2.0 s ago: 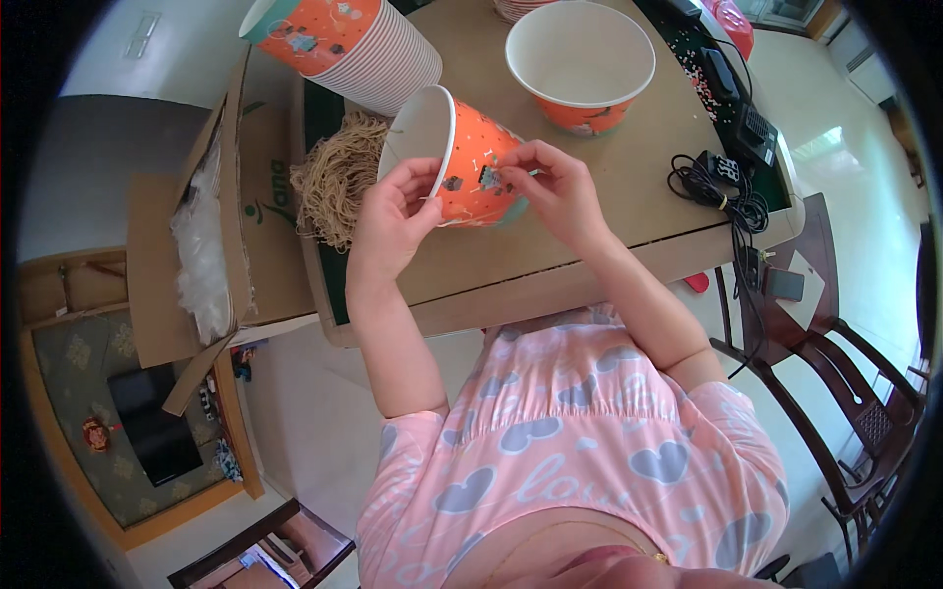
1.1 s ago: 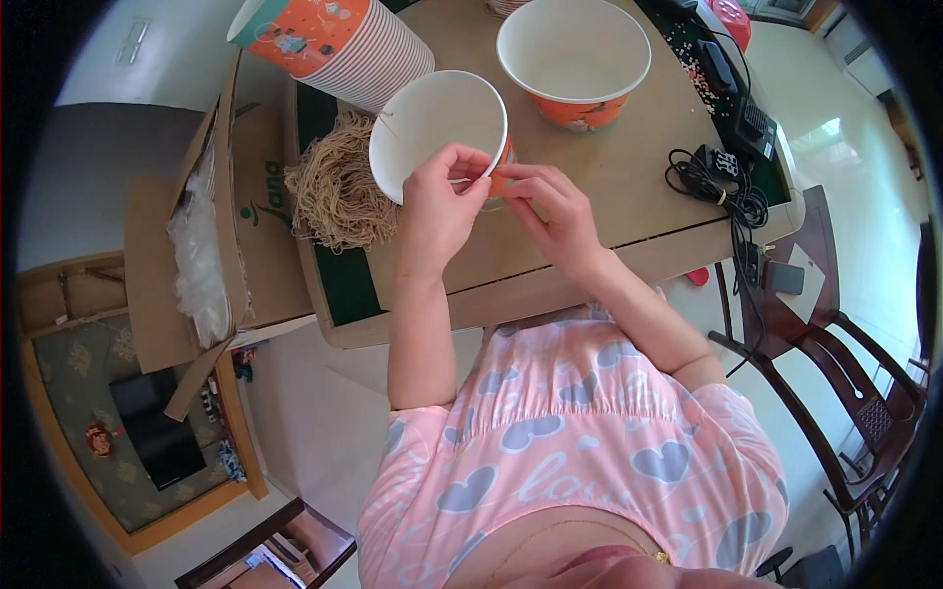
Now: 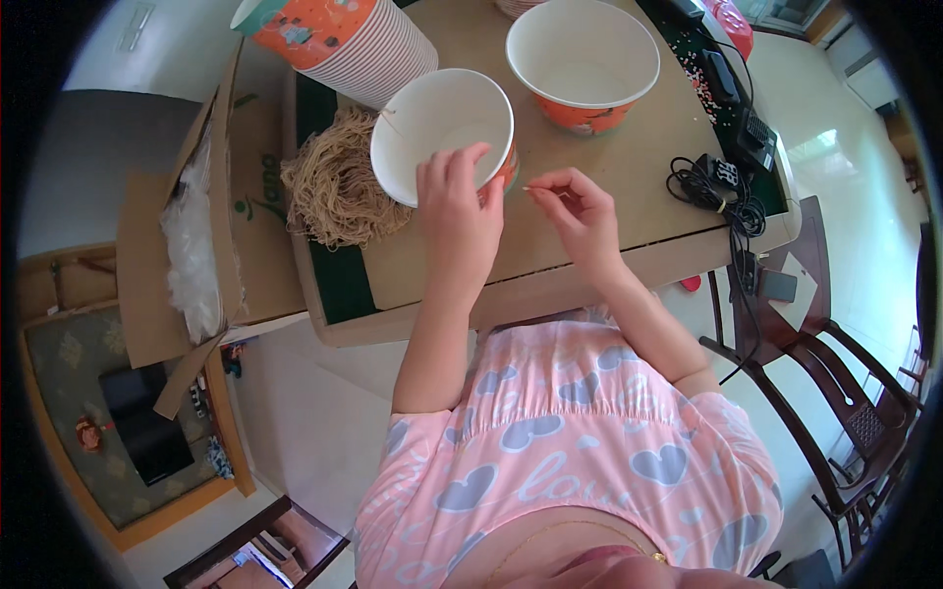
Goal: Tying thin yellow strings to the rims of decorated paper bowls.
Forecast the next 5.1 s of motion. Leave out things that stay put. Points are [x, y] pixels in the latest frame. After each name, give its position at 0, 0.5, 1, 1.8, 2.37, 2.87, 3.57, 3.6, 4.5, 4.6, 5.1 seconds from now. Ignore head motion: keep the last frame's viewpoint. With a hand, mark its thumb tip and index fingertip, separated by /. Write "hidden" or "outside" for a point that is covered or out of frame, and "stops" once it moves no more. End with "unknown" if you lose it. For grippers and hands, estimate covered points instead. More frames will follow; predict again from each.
orange decorated paper bowl: [443, 138] [443, 139] [443, 139] [444, 133] [433, 132] [452, 178] [450, 167] [449, 166] [447, 160] stops
thin yellow string: [526, 187] [479, 208] [510, 224] [484, 210] [487, 201] [472, 196] [512, 207] [512, 207] [510, 200] [507, 210] [510, 188]
left hand: [498, 183]/[491, 161] [511, 246]/[519, 231] [505, 219]/[496, 231] [482, 174]/[490, 161] [489, 167]/[479, 152] [409, 170]/[404, 165] [511, 218]/[497, 213] [510, 216]/[495, 212] [498, 201]/[482, 199] [496, 210]/[483, 206] [507, 211]/[500, 211]
right hand: [534, 192]/[533, 189] [524, 238]/[519, 237] [519, 236]/[523, 231] unknown

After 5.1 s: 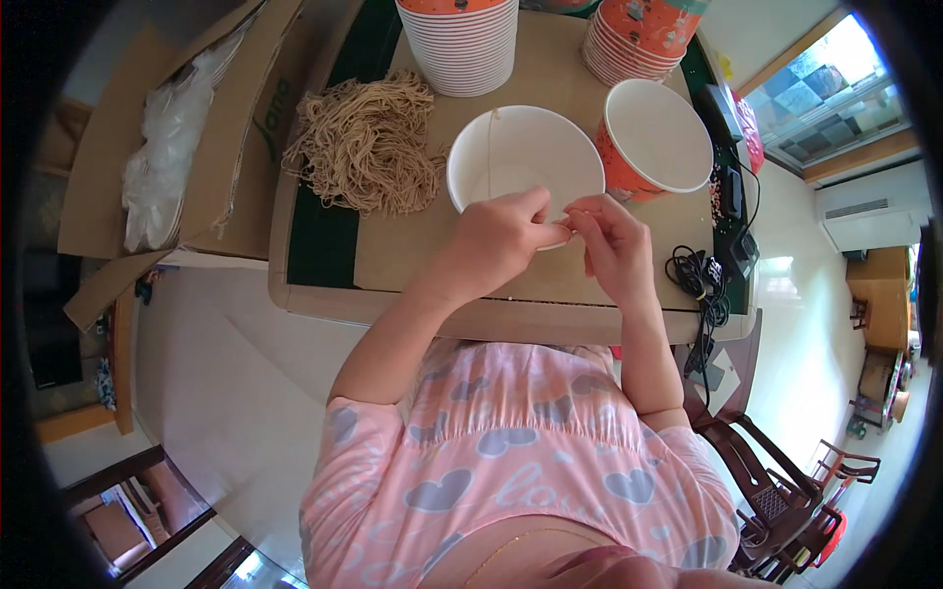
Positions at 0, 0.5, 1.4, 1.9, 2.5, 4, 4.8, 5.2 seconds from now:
orange decorated paper bowl: [525, 166] [516, 168] [499, 160] [505, 164] [505, 166] [498, 167] stops
thin yellow string: [561, 221] [565, 212] [539, 199] [545, 212] [526, 218] [520, 211] stops
left hand: [552, 240]/[546, 237] [557, 240]/[549, 231] [541, 206]/[543, 207] [537, 208]/[542, 207] [515, 214]/[516, 207] [511, 214]/[513, 204] stops
right hand: [578, 217]/[571, 215] [566, 214]/[562, 214] [560, 220]/[554, 197] [552, 215]/[556, 212] [540, 235]/[551, 207] [533, 221]/[537, 210] stops

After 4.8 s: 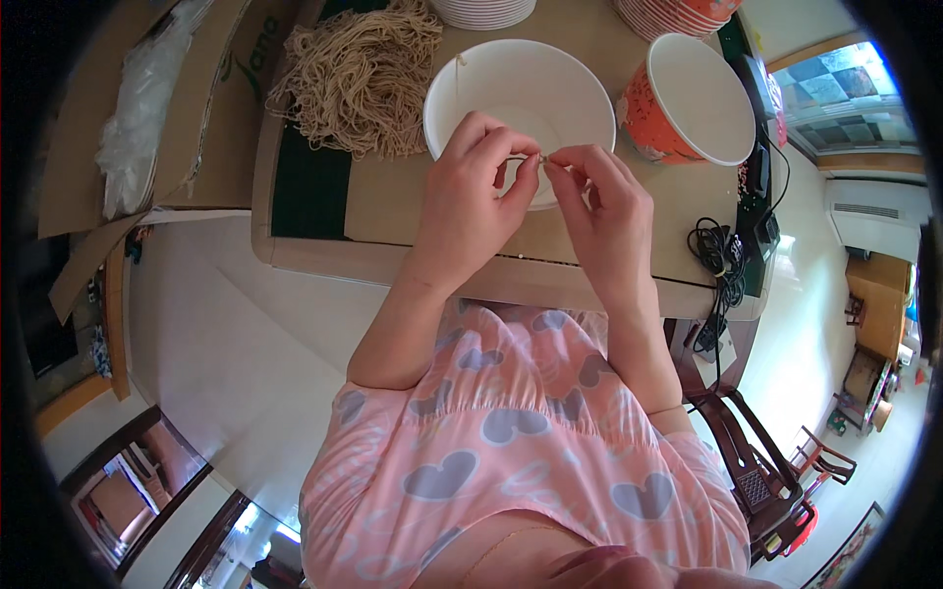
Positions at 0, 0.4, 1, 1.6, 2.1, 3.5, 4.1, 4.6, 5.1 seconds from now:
orange decorated paper bowl: [519, 109] [518, 109] [518, 108] [513, 125] [519, 110] [526, 180] [515, 170] [518, 188] outside
thin yellow string: [539, 159] [540, 158] [534, 156] [530, 168] [554, 156] [629, 134] hidden hidden hidden
left hand: [530, 160]/[532, 150] [529, 159]/[532, 149] [529, 159]/[528, 148] [491, 128]/[486, 119] [546, 152]/[541, 143] [634, 107]/[631, 118] [456, 115]/[473, 119] [443, 85]/[449, 82] [452, 156]/[457, 151]
right hand: [554, 172]/[560, 163] [557, 171]/[564, 158] [550, 168]/[554, 159] [555, 175]/[559, 172] [563, 170]/[567, 167] [620, 145]/[629, 128] [573, 126]/[560, 124] [606, 80]/[577, 58] unknown

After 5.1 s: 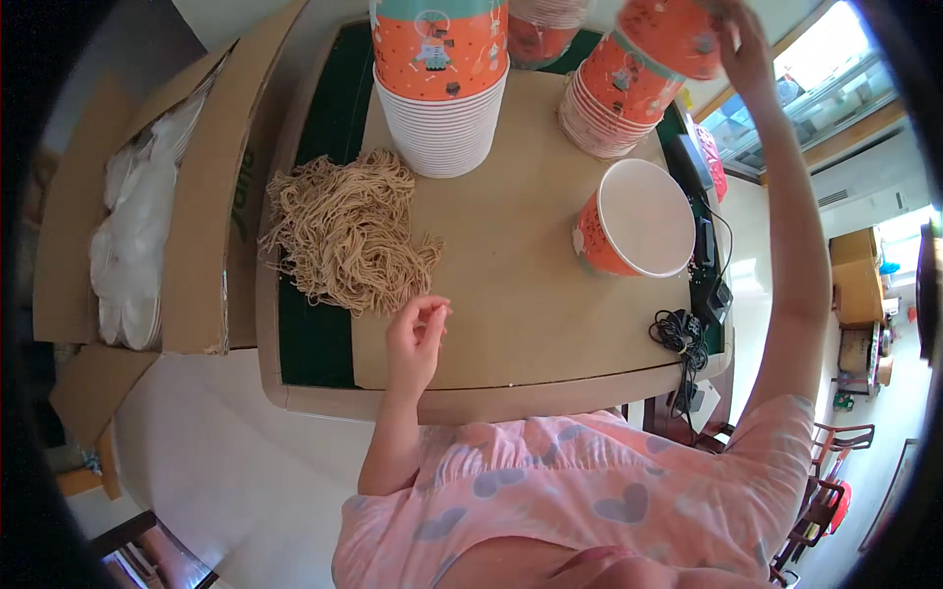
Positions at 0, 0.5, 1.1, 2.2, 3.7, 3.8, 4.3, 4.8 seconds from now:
orange decorated paper bowl: [670, 32] [626, 102] stops
thin yellow string: hidden hidden hidden hidden hidden [303, 213] [533, 362] [572, 354]
left hand: [442, 310]/[445, 304] [460, 326]/[458, 320] [458, 318]/[456, 314] [487, 348]/[491, 320] [353, 246]/[349, 245] [323, 281]/[319, 284] [524, 386]/[525, 386] [562, 380]/[567, 371]
right hand: [722, 24]/outside [674, 131]/[672, 91] [536, 394]/[520, 370] [667, 277]/[687, 250] [716, 293]/[714, 283] [702, 319]/[697, 310] [539, 377]/[539, 373] [586, 350]/[586, 350]

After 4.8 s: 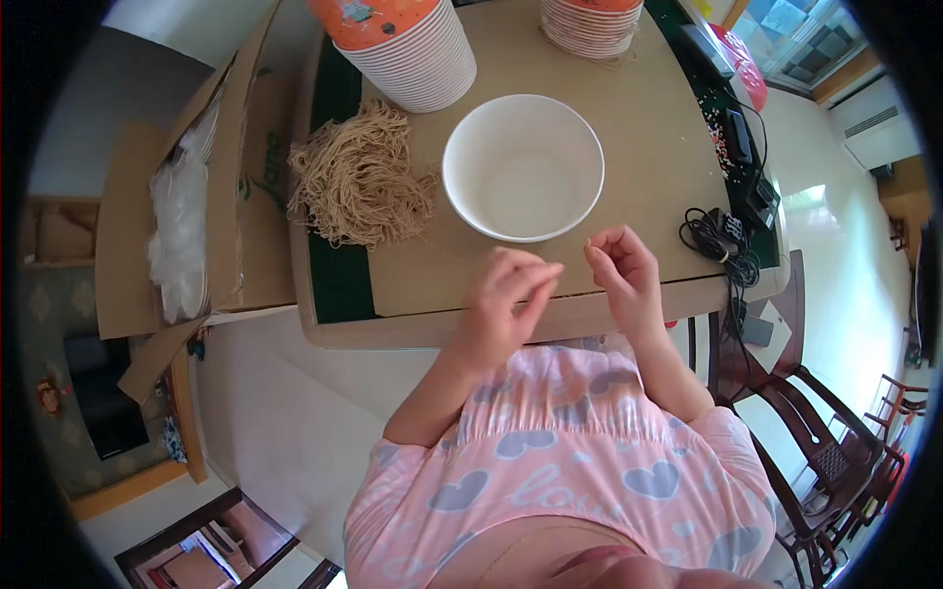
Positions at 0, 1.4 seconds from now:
thin yellow string: [572, 256] [504, 261]
left hand: [557, 283]/[559, 271] [543, 279]/[533, 296]
right hand: [586, 250]/[588, 251] [556, 291]/[561, 287]

